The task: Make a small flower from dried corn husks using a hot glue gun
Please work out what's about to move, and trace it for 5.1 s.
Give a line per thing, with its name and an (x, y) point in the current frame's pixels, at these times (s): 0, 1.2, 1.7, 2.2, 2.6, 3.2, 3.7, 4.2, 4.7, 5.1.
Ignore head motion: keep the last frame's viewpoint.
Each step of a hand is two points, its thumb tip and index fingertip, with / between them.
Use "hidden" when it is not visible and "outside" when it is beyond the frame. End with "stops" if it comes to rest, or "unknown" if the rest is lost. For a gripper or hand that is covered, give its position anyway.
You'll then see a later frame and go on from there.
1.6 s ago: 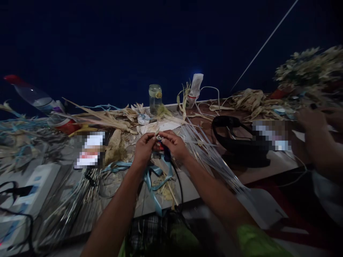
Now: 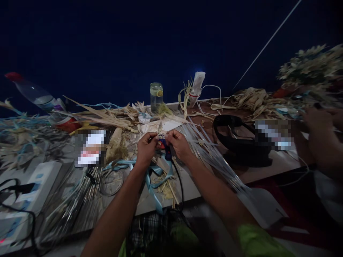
small corn husk flower: (160, 134) (163, 135) (163, 136) (164, 134) (161, 135) (159, 135) (157, 134) (158, 134) (160, 136) (149, 131)
left hand: (159, 137)/(157, 136) (163, 140)/(161, 140) (165, 140)/(162, 142) (163, 139)/(161, 142) (162, 138)/(159, 140) (161, 138)/(158, 138) (158, 139)/(156, 136) (158, 138)/(155, 136) (164, 140)/(160, 137) (149, 131)/(150, 133)
right hand: (165, 136)/(170, 139) (165, 138)/(164, 134) (164, 138)/(164, 137) (164, 138)/(164, 137) (166, 137)/(164, 130) (169, 135)/(166, 129) (172, 133)/(168, 127) (172, 131)/(171, 133) (161, 139)/(162, 141) (168, 137)/(171, 148)

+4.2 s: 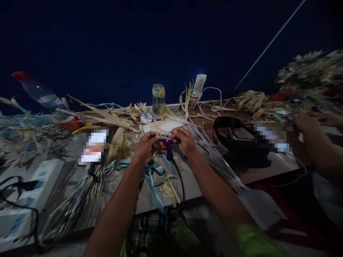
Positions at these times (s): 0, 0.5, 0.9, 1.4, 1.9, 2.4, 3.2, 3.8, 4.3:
small corn husk flower: (160, 134) (162, 135) (152, 131) (147, 129) (146, 129) (146, 127) (162, 134) (167, 135) (169, 137)
left hand: (160, 137)/(158, 135) (166, 139)/(162, 137) (152, 131)/(153, 132) (148, 129)/(148, 131) (147, 130)/(147, 131) (146, 130)/(147, 129) (161, 137)/(159, 138) (167, 141)/(163, 142) (169, 142)/(167, 142)
right hand: (175, 132)/(173, 133) (164, 139)/(165, 140) (170, 137)/(173, 147) (177, 130)/(176, 136) (176, 131)/(178, 132) (167, 136)/(171, 142) (167, 136)/(165, 133) (178, 127)/(171, 130) (173, 131)/(173, 134)

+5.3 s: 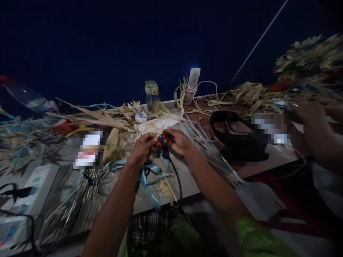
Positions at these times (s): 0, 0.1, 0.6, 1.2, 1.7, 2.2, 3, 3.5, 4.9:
right hand: (167, 129)/(164, 133) (165, 132)/(163, 133) (160, 138)/(162, 134) (159, 137)/(163, 135) (160, 139)/(161, 134) (170, 131)/(169, 128) (161, 135)/(161, 132) (161, 135)/(160, 133) (164, 132)/(165, 135)

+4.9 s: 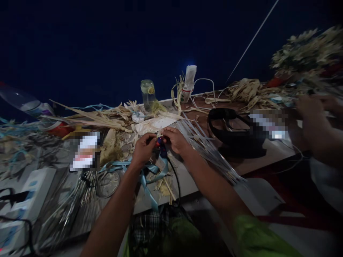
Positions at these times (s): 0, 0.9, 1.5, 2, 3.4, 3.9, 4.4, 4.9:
small corn husk flower: (159, 133) (150, 131) (139, 129) (137, 132) (139, 131) (141, 132) (136, 132) (145, 134)
left hand: (158, 139)/(157, 138) (149, 134)/(150, 134) (140, 132)/(137, 131) (140, 134)/(141, 133) (147, 135)/(145, 136) (151, 137)/(147, 137) (146, 135)/(142, 136) (155, 138)/(152, 139)
right hand: (161, 132)/(162, 135) (171, 120)/(166, 128) (171, 122)/(172, 120) (162, 131)/(162, 128) (166, 127)/(169, 120) (171, 123)/(174, 118) (178, 120)/(172, 119) (156, 135)/(156, 137)

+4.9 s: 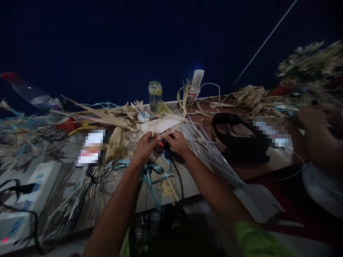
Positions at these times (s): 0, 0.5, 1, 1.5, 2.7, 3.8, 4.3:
small corn husk flower: (152, 133) (150, 133) (138, 128) (132, 126) (133, 128) stops
long dried corn husk strip: (168, 131) (165, 133) (153, 127) (149, 123) (152, 123) stops
left hand: (162, 138)/(159, 139) (158, 136)/(154, 139) (146, 131)/(143, 133) (141, 129)/(138, 131) (143, 129)/(139, 131) stops
right hand: (163, 135)/(162, 137) (162, 140)/(159, 141) (169, 131)/(172, 139) (170, 131)/(174, 137) (157, 152)/(161, 151) unknown

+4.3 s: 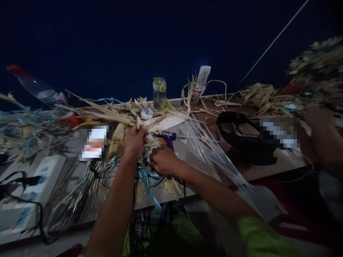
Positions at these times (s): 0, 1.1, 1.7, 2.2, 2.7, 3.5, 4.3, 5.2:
long dried corn husk strip: (158, 121) (157, 122) (157, 121) (150, 114) (157, 123) (150, 116) (155, 122) (155, 121)
black-handled scissors: (152, 161) (168, 126) (164, 123) (153, 121) (163, 123) (156, 135) (158, 134) (158, 135)
right hand: (150, 164)/(153, 161) (181, 121)/(182, 119) (177, 119)/(176, 120) (173, 124)/(170, 120) (159, 130)/(164, 117) (153, 146)/(152, 137) (155, 142)/(154, 134) (155, 142)/(154, 135)

